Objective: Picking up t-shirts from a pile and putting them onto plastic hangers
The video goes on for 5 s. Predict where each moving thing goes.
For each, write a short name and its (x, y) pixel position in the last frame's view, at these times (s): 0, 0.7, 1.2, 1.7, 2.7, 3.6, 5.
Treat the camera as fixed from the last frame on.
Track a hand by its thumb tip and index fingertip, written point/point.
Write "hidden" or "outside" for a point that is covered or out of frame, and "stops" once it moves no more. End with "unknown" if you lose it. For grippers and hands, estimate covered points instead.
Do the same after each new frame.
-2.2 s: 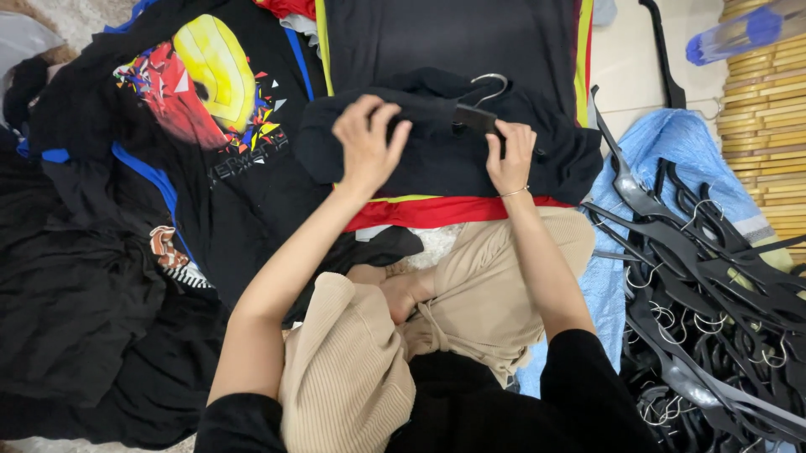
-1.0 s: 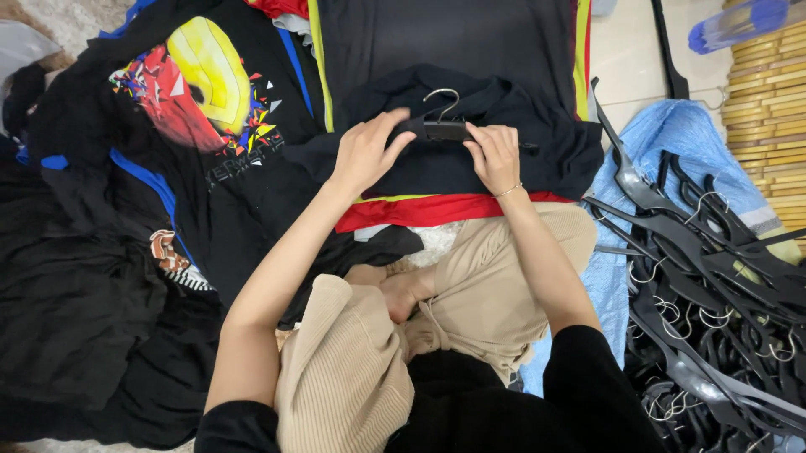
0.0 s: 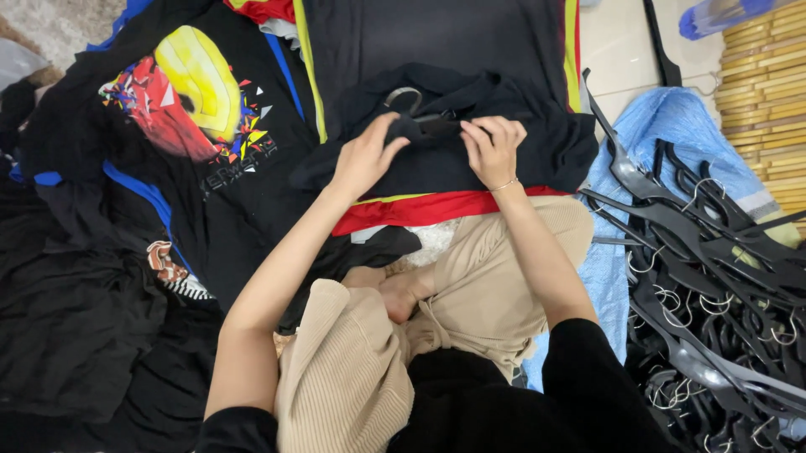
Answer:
plain dark navy t-shirt: (441, 156) (444, 147) (445, 148) (452, 147) (457, 151) (453, 152) (443, 158)
black plastic hanger: (416, 127) (387, 111) (385, 115) (384, 114) (397, 128) (416, 138) (418, 130)
left hand: (405, 143)/(398, 117) (393, 127)/(378, 106) (394, 133)/(378, 111) (390, 131)/(376, 110) (395, 145)/(390, 122) (411, 154)/(408, 132) (407, 150)/(400, 119)
right hand: (463, 130)/(461, 120) (482, 113)/(486, 98) (493, 110)/(504, 118) (518, 113)/(508, 101) (517, 110)/(539, 93) (479, 126)/(475, 122) (467, 139)/(470, 120)

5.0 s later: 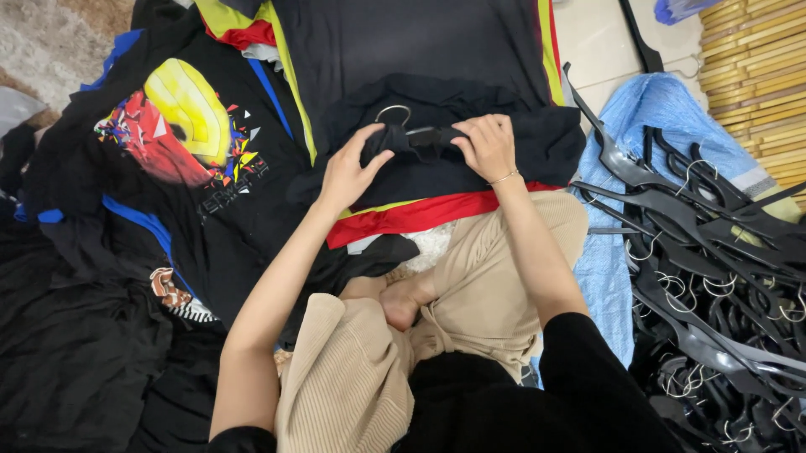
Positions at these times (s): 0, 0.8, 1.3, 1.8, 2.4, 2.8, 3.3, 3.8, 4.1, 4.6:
black plastic hanger: (401, 136) (452, 106) (455, 93) (438, 107) (439, 107) (432, 96) (413, 79) (410, 81) (413, 84) (432, 76)
left hand: (391, 156)/(381, 127) (298, 131)/(302, 134) (265, 120)/(262, 118) (340, 128)/(341, 121) (337, 133)/(324, 113) (328, 131)/(325, 128) (308, 134)/(310, 128) (303, 132)/(312, 132) (301, 133)/(313, 134) (295, 131)/(293, 120)
right hand: (450, 140)/(452, 121) (479, 119)/(486, 108) (491, 115)/(498, 103) (477, 121)/(485, 109) (479, 121)/(486, 109) (486, 114)/(488, 106) (521, 97)/(534, 75) (532, 95)/(546, 83) (531, 95)/(538, 80) (554, 104)/(556, 94)

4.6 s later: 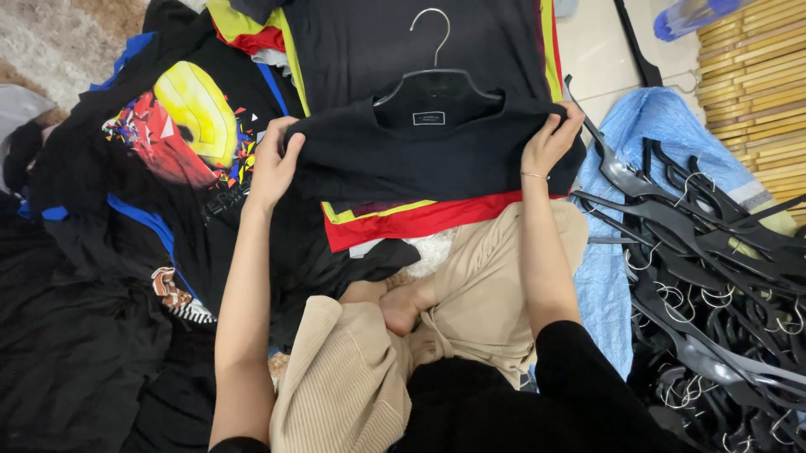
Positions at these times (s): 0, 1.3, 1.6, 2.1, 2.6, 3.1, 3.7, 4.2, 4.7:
plain dark navy t-shirt: (428, 156) (415, 127) (408, 68) (411, 17) outside outside outside outside outside
black plastic hanger: (436, 83) (414, 33) outside outside outside outside outside hidden hidden
left hand: (300, 135)/(299, 124) (282, 99)/(299, 95) (259, 27)/(268, 6) outside outside outside outside outside (318, 12)/outside
right hand: (556, 113)/(558, 103) (542, 79)/(531, 60) outside outside outside outside outside outside outside

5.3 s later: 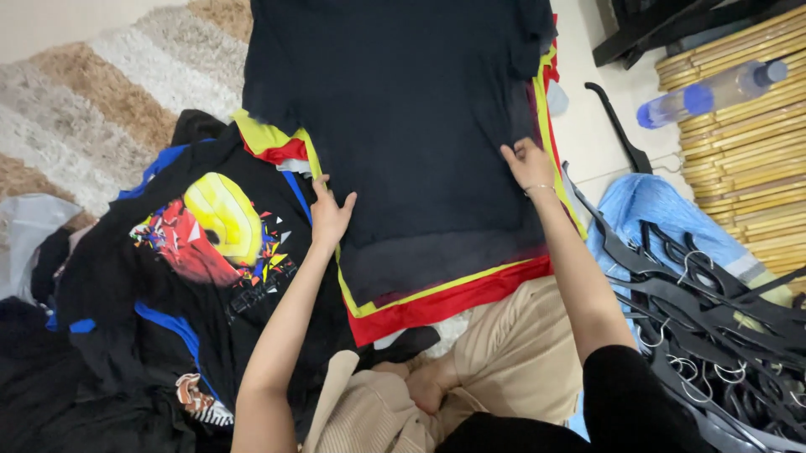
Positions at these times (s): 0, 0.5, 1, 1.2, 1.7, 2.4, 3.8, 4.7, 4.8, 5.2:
plain dark navy t-shirt: (413, 107) (412, 122) (416, 147) (419, 152) (421, 162) (425, 186) (419, 182) stops
left hand: (355, 196)/(327, 176) (368, 251)/(358, 254) (341, 238)/(342, 238) (333, 236)/(334, 234) (383, 263)/(357, 257) (387, 270)/(361, 270) (400, 287)/(383, 257) (381, 309)/(372, 286) (376, 316)/(369, 293) (275, 342)/(268, 332)
right hand: (501, 150)/(515, 152) (514, 223)/(527, 206) (528, 217)/(528, 216) (535, 212)/(532, 211) (509, 229)/(534, 218) (521, 239)/(537, 237) (489, 250)/(497, 222) (476, 246)/(486, 222) (452, 252)/(459, 233) (325, 329)/(316, 312)

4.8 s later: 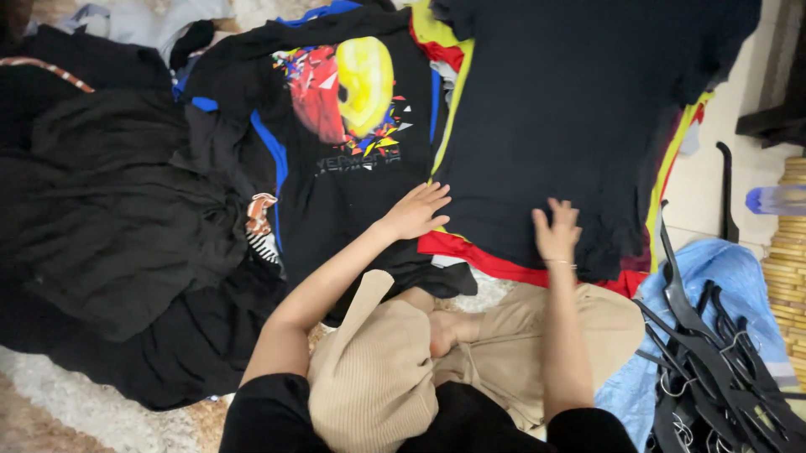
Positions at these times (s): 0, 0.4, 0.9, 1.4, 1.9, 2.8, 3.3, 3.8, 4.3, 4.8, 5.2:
black t-shirt with red and yellow graphic: (353, 138) (353, 138) (353, 138) (345, 138) (345, 141) (337, 145) (328, 140) (329, 142) (334, 156) (342, 150) (335, 145)
left hand: (448, 220)/(448, 200) (362, 188)/(361, 176) (289, 195)/(266, 181) (277, 195)/(267, 198) (270, 190)/(255, 182) (214, 189)/(227, 189) (229, 183)/(239, 181) (213, 177)/(224, 170) (203, 218)/(238, 189) (236, 184)/(240, 177) (246, 170)/(237, 178)
right hand: (535, 211)/(550, 199) (403, 204)/(404, 185) (411, 206)/(403, 185) (437, 189)/(439, 169) (420, 170)/(432, 164) (426, 171)/(434, 176) (427, 153)/(425, 158) (448, 151)/(452, 142) (475, 168)/(462, 154) (467, 162)/(468, 150) (445, 140)/(453, 135)

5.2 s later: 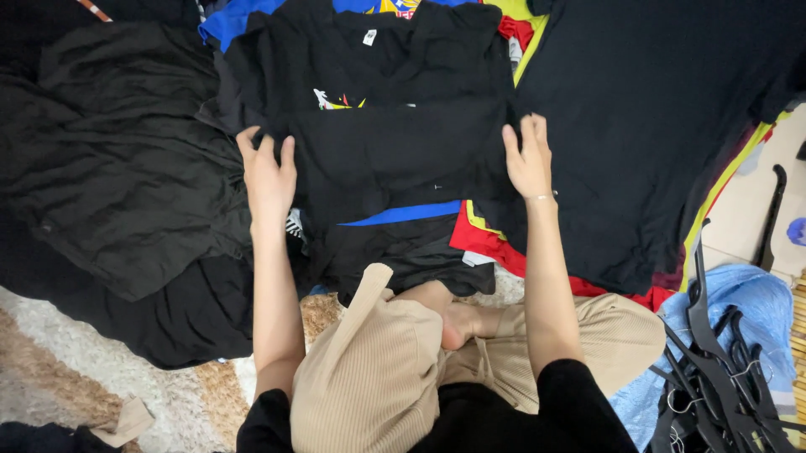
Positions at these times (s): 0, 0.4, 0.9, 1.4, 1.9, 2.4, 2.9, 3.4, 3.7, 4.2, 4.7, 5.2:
black t-shirt with red and yellow graphic: (388, 120) (387, 115) (387, 137) (389, 137) (389, 142) (404, 149) (485, 163) (601, 217) (607, 221) (638, 217) (590, 207) (580, 204)
left hand: (290, 137)/(278, 144) (292, 142)/(252, 131) (294, 151)/(287, 156) (285, 150)/(270, 148) (281, 153)/(275, 155) (270, 167)/(263, 162) (329, 156)/(332, 135) (465, 154)/(472, 143) (518, 159)/(510, 146) (549, 163)/(544, 135) (503, 181)/(496, 165) (502, 177)/(482, 152)
right hand: (507, 129)/(515, 123) (489, 123)/(503, 108) (501, 145)/(534, 121) (505, 145)/(523, 143) (517, 141)/(526, 138) (557, 155)/(564, 146) (638, 195)/(651, 178) (768, 272)/(759, 256) (725, 279)/(762, 276) (751, 291)/(780, 285) (681, 267)/(681, 263) (684, 271)/(686, 276)

